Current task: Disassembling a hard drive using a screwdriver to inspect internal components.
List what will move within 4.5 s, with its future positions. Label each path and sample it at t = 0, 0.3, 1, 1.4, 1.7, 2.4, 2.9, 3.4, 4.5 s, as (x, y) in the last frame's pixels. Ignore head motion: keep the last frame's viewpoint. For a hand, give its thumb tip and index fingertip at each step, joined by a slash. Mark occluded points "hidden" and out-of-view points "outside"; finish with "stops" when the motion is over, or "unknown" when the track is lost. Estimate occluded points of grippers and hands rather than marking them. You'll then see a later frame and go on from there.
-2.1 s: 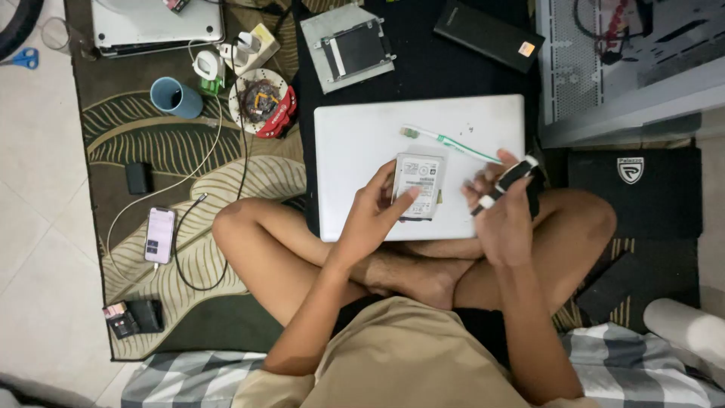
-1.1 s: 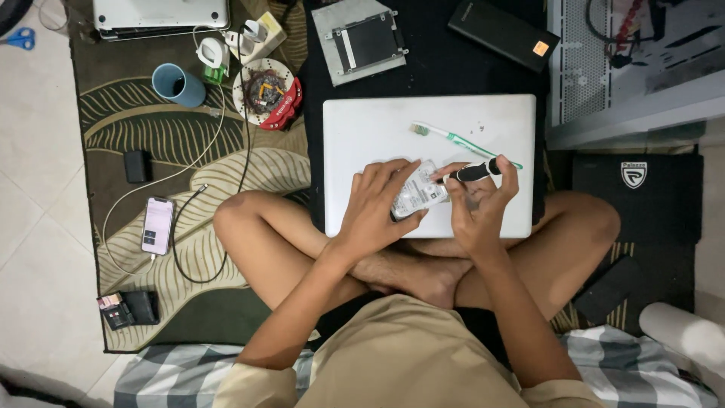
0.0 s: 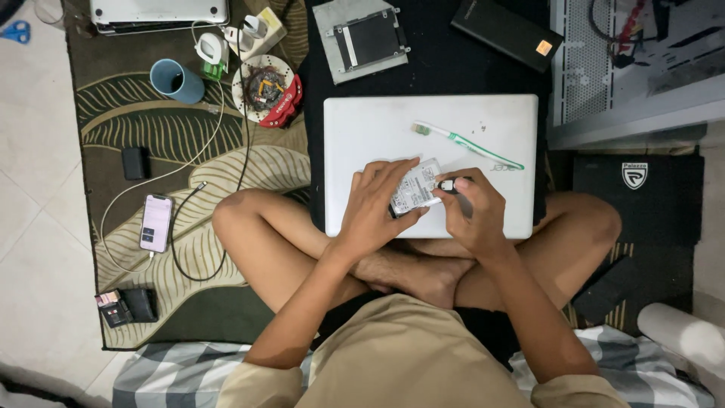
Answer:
black and white screwdriver: (450, 185) (449, 186) (453, 184) (453, 181) (455, 182) (454, 178) (451, 185) (483, 179) (510, 179)
left hand: (423, 214)/(419, 159) (423, 213)/(419, 159) (425, 216)/(427, 163) (427, 216)/(428, 162) (425, 216)/(428, 163) (430, 214)/(428, 169) (431, 215)/(431, 169) (430, 214)/(429, 168) (463, 132)/(466, 126)
right hand: (437, 189)/(455, 178) (440, 192)/(453, 181) (437, 196)/(463, 174) (443, 198)/(460, 167) (440, 194)/(454, 175) (448, 195)/(465, 164) (442, 197)/(454, 170) (464, 191)/(518, 160) (488, 190)/(561, 163)

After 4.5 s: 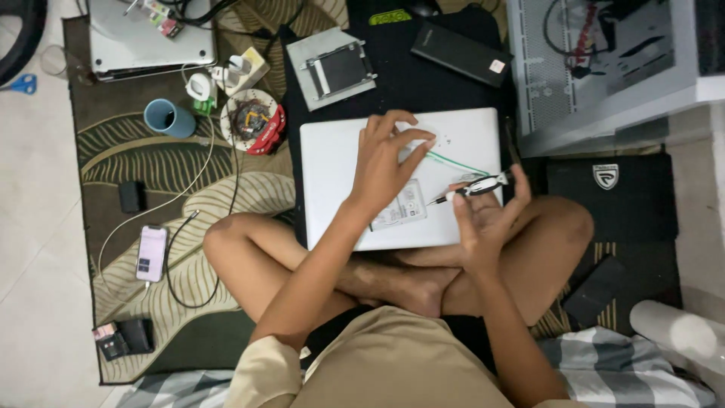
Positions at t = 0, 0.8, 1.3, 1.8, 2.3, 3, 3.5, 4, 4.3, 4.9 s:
black and white screwdriver: (478, 187) (487, 190) (496, 189) (464, 180) (438, 175) (422, 185) stops
left hand: (429, 146)/(431, 140) (410, 233)/(407, 193) (396, 186)/(400, 182) (405, 219)/(392, 165) (399, 221)/(394, 173) stops
right hand: (459, 199)/(521, 169) (460, 195)/(524, 174) (470, 191)/(537, 178) (451, 189)/(503, 166) (433, 186)/(462, 156) (409, 195)/(424, 174) (413, 192)/(437, 167) (406, 200)/(429, 173) (418, 192)/(429, 171) (415, 195)/(436, 171)

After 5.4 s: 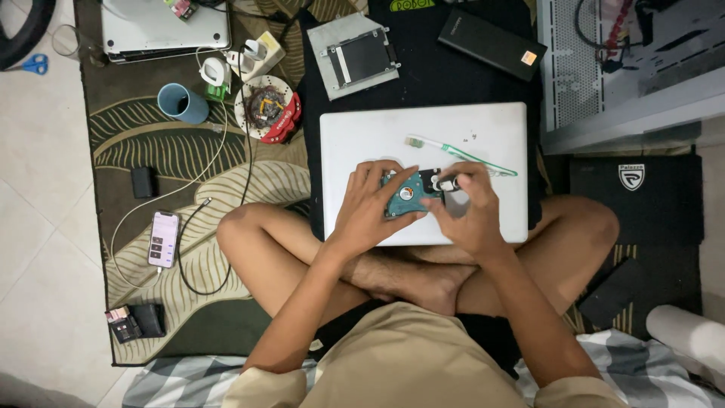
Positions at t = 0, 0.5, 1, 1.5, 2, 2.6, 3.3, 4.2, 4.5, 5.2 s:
2.5-inch hard drive body: (411, 193) (411, 194) (410, 193) (411, 194) (411, 194) (413, 193) (430, 198) (430, 198) (423, 195) (410, 195)
black and white screwdriver: (449, 182) (448, 183) (449, 180) (454, 178) (452, 179) (480, 165) (533, 161) (534, 159) (533, 161) (517, 168)
left hand: (418, 219)/(417, 169) (419, 219)/(417, 171) (418, 219)/(417, 170) (419, 220)/(417, 170) (420, 220)/(418, 170) (422, 217)/(422, 176) (470, 155)/(469, 153) (473, 138)/(480, 128) (429, 218)/(430, 185) (415, 208)/(405, 171)
right hand: (425, 198)/(457, 171) (432, 190)/(458, 167) (434, 189)/(466, 168) (441, 190)/(473, 160) (440, 191)/(471, 161) (457, 178)/(522, 143) (505, 163)/(591, 151) (507, 161)/(590, 147) (512, 161)/(588, 147) (519, 161)/(562, 135)

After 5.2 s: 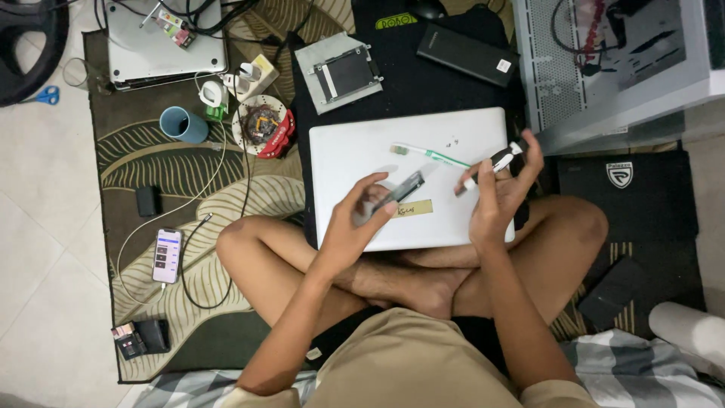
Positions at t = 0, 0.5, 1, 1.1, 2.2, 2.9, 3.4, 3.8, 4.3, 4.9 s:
2.5-inch hard drive body: (391, 197) (399, 200) (403, 201) (405, 201) (371, 184) (387, 186) (388, 191) (388, 186) (395, 188) (398, 196)
black and white screwdriver: (492, 165) (438, 197) (440, 198) (443, 197) (493, 85) (494, 75) (480, 190) (480, 188) (478, 188) (485, 194)
silver hard drive cover with label: hidden (401, 200) (404, 201) (405, 200) (435, 96) (418, 89) stops
left hand: (395, 209)/(385, 174) (405, 226)/(396, 180) (414, 229)/(403, 175) (414, 230)/(404, 177) (345, 185)/(383, 174) (360, 185)/(392, 196) (403, 210)/(401, 193) (405, 205)/(402, 185) (385, 195)/(396, 184) (415, 228)/(405, 192)
right hand: (492, 159)/(532, 131) (423, 202)/(420, 194) (395, 207)/(423, 198) (400, 206)/(425, 200) (458, 94)/(483, 87) (463, 85)/(479, 67) (476, 186)/(474, 171) (473, 185)/(473, 170) (473, 184)/(472, 169) (496, 185)/(479, 178)

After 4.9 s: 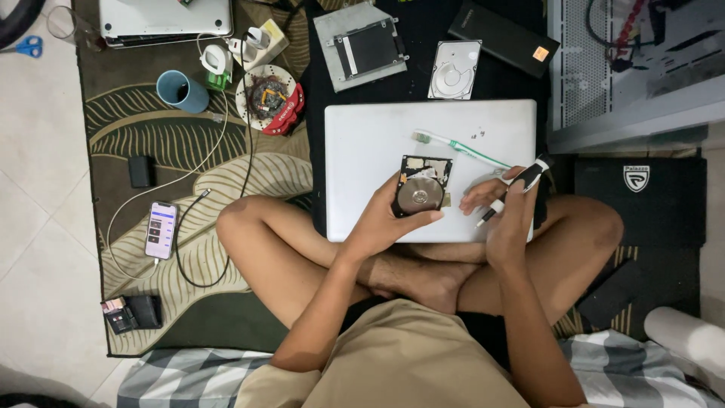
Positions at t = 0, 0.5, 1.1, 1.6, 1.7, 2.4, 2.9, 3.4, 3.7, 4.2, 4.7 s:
2.5-inch hard drive body: (423, 186) (427, 199) (420, 200) (419, 203) (418, 202) (417, 200) (415, 198) (420, 194) stops
black and white screwdriver: (513, 189) (516, 179) (509, 177) (473, 167) (469, 169) (505, 183) (503, 183) (500, 178) stops
left hand: (438, 221)/(429, 182) (422, 218)/(434, 172) (416, 227)/(424, 178) (427, 231)/(422, 180) (427, 231)/(422, 179) (425, 232)/(421, 172) (423, 228)/(422, 171) (431, 219)/(419, 161) stops
right hand: (527, 181)/(507, 172) (523, 178)/(513, 162) (489, 181)/(558, 149) (453, 181)/(509, 144) (450, 183)/(503, 147) (469, 190)/(548, 170) (481, 188)/(550, 168) (486, 184)/(552, 158) (473, 188)/(539, 163) (471, 188)/(533, 162) (483, 184)/(545, 162)

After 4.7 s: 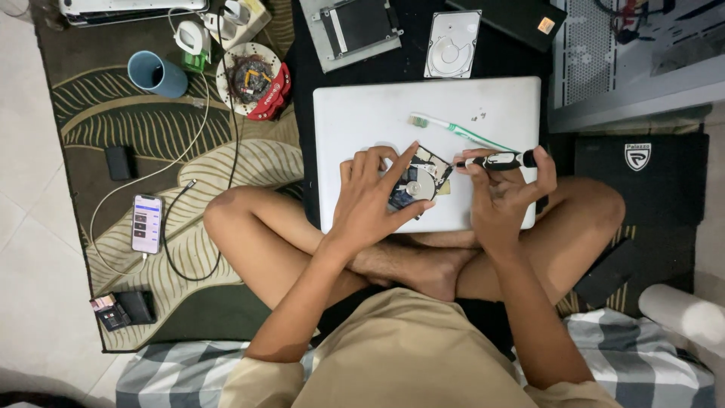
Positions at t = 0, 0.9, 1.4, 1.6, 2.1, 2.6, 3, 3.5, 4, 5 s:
black and white screwdriver: (496, 161) (472, 168) (472, 166) (471, 168) (474, 158) stops
right hand: (482, 169)/(549, 145) (451, 171)/(489, 151) (449, 173)/(498, 148) (461, 177)/(483, 148) (465, 170)/(504, 148) (459, 167)/(509, 139) (457, 169)/(504, 142) (451, 164)/(506, 138) (462, 167)/(511, 140) (457, 169)/(499, 142)

